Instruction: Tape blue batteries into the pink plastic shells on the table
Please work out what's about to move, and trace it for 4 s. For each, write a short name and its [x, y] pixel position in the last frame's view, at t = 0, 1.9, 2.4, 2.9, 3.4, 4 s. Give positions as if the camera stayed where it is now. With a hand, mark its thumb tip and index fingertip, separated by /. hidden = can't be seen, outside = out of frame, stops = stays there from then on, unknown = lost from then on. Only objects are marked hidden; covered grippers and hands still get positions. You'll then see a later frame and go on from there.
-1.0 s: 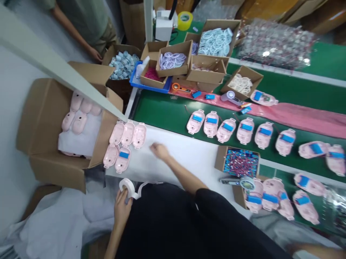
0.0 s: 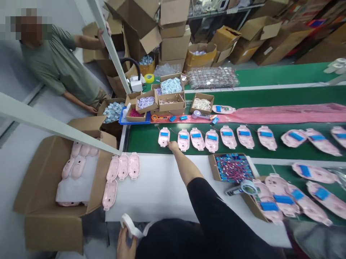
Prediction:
white tape roll: [129, 225] [181, 189] [181, 210] [185, 215] [142, 213] [115, 206]
pink shell with blue battery: [164, 137] [178, 138] stops
blue battery: hidden [236, 243] [224, 235] [201, 211] [162, 168] [134, 162]
left hand: [132, 233]/[130, 225] [184, 206]/[182, 198] [177, 221]/[186, 215] [175, 225]/[190, 217] [145, 228]/[148, 216] [114, 216]/[117, 209]
right hand: [169, 140]/[170, 145] [239, 244]/[223, 225] [228, 245]/[208, 214] [204, 221]/[190, 199] [159, 172]/[163, 161] [135, 163]/[134, 161]

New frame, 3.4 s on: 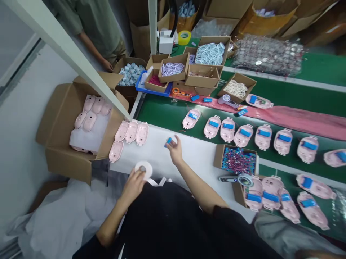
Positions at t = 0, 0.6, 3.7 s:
white tape roll: [143, 170] [119, 160] hidden
pink plastic shell: [142, 133] [142, 133] [184, 111]
blue battery: [169, 140] [139, 128] [186, 106]
left hand: [143, 180]/[147, 173] [117, 167]/[120, 162] unknown
right hand: [165, 143]/[172, 135] [142, 130]/[141, 128] [182, 120]/[182, 120]

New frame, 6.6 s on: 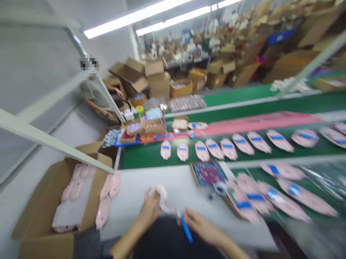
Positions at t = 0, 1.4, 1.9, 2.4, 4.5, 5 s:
white tape roll: [159, 195] [137, 196] [139, 192] [139, 192] hidden hidden
pink plastic shell: [115, 184] [115, 184] [115, 182] [113, 187] [167, 171] [172, 147]
blue battery: [186, 229] [143, 183] [149, 204] [149, 203] [167, 167] [172, 145]
left hand: [156, 207]/[164, 198] [132, 198]/[132, 193] [112, 180]/[111, 180] [111, 180]/[113, 175] [152, 191]/[151, 184] unknown
right hand: [181, 216]/[184, 223] [135, 182]/[141, 177] [142, 203]/[149, 199] [141, 199]/[148, 192] [169, 178]/[168, 182] [169, 164]/[168, 166]

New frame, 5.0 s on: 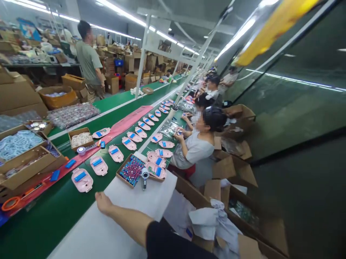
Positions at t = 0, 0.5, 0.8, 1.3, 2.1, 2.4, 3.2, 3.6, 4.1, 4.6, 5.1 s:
pink plastic shell: outside outside outside outside outside outside outside outside outside [93, 229] [84, 182]
blue battery: hidden hidden hidden hidden outside outside outside outside outside [87, 223] [81, 179]
right hand: [94, 207]/[93, 210] outside [132, 182]/[131, 183] [131, 159]/[131, 160] outside outside outside outside outside [101, 244]/[102, 250] [90, 190]/[91, 194]

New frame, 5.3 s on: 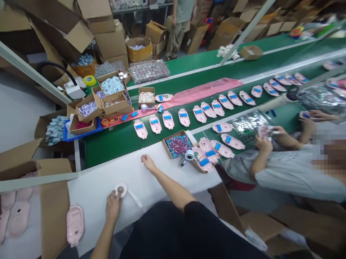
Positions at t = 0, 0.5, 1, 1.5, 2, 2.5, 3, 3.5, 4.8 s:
white tape roll: [121, 189] [121, 179] [120, 199] [123, 197] [127, 195] [126, 206] [114, 224] [122, 222] [120, 193]
pink plastic shell: [75, 224] [75, 224] [75, 224] [75, 224] [75, 224] [75, 224] [75, 224] [75, 224] [90, 218]
blue battery: hidden hidden hidden hidden hidden [171, 202] outside outside [100, 245]
left hand: [118, 197]/[119, 190] [122, 188]/[124, 181] [125, 207]/[124, 200] unknown
right hand: [141, 155]/[142, 157] [143, 196]/[145, 196] [154, 134]/[151, 126] [153, 130]/[152, 125] [178, 134]/[176, 135] [163, 176]/[165, 179] [114, 236]/[117, 203] [114, 242]/[115, 222] [114, 224]/[118, 207]

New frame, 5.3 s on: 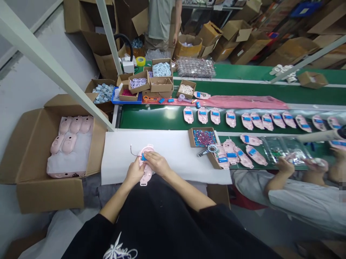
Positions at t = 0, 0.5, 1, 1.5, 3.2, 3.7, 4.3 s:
white tape roll: [144, 155] [144, 155] [144, 155] [145, 155] [263, 158] [242, 155] hidden
pink plastic shell: [145, 164] [155, 157] [169, 130] [178, 115] [183, 117] stops
blue battery: [144, 156] [157, 151] [168, 127] [177, 113] [185, 115] stops
left hand: [144, 165]/[143, 158] [155, 156]/[153, 152] [163, 144]/[161, 142] [146, 159]/[145, 155] [240, 164]/[239, 156] unknown
right hand: [143, 161]/[141, 156] [163, 150]/[160, 146] [172, 135]/[171, 139] [180, 122]/[178, 123] [229, 199]/[221, 204] unknown

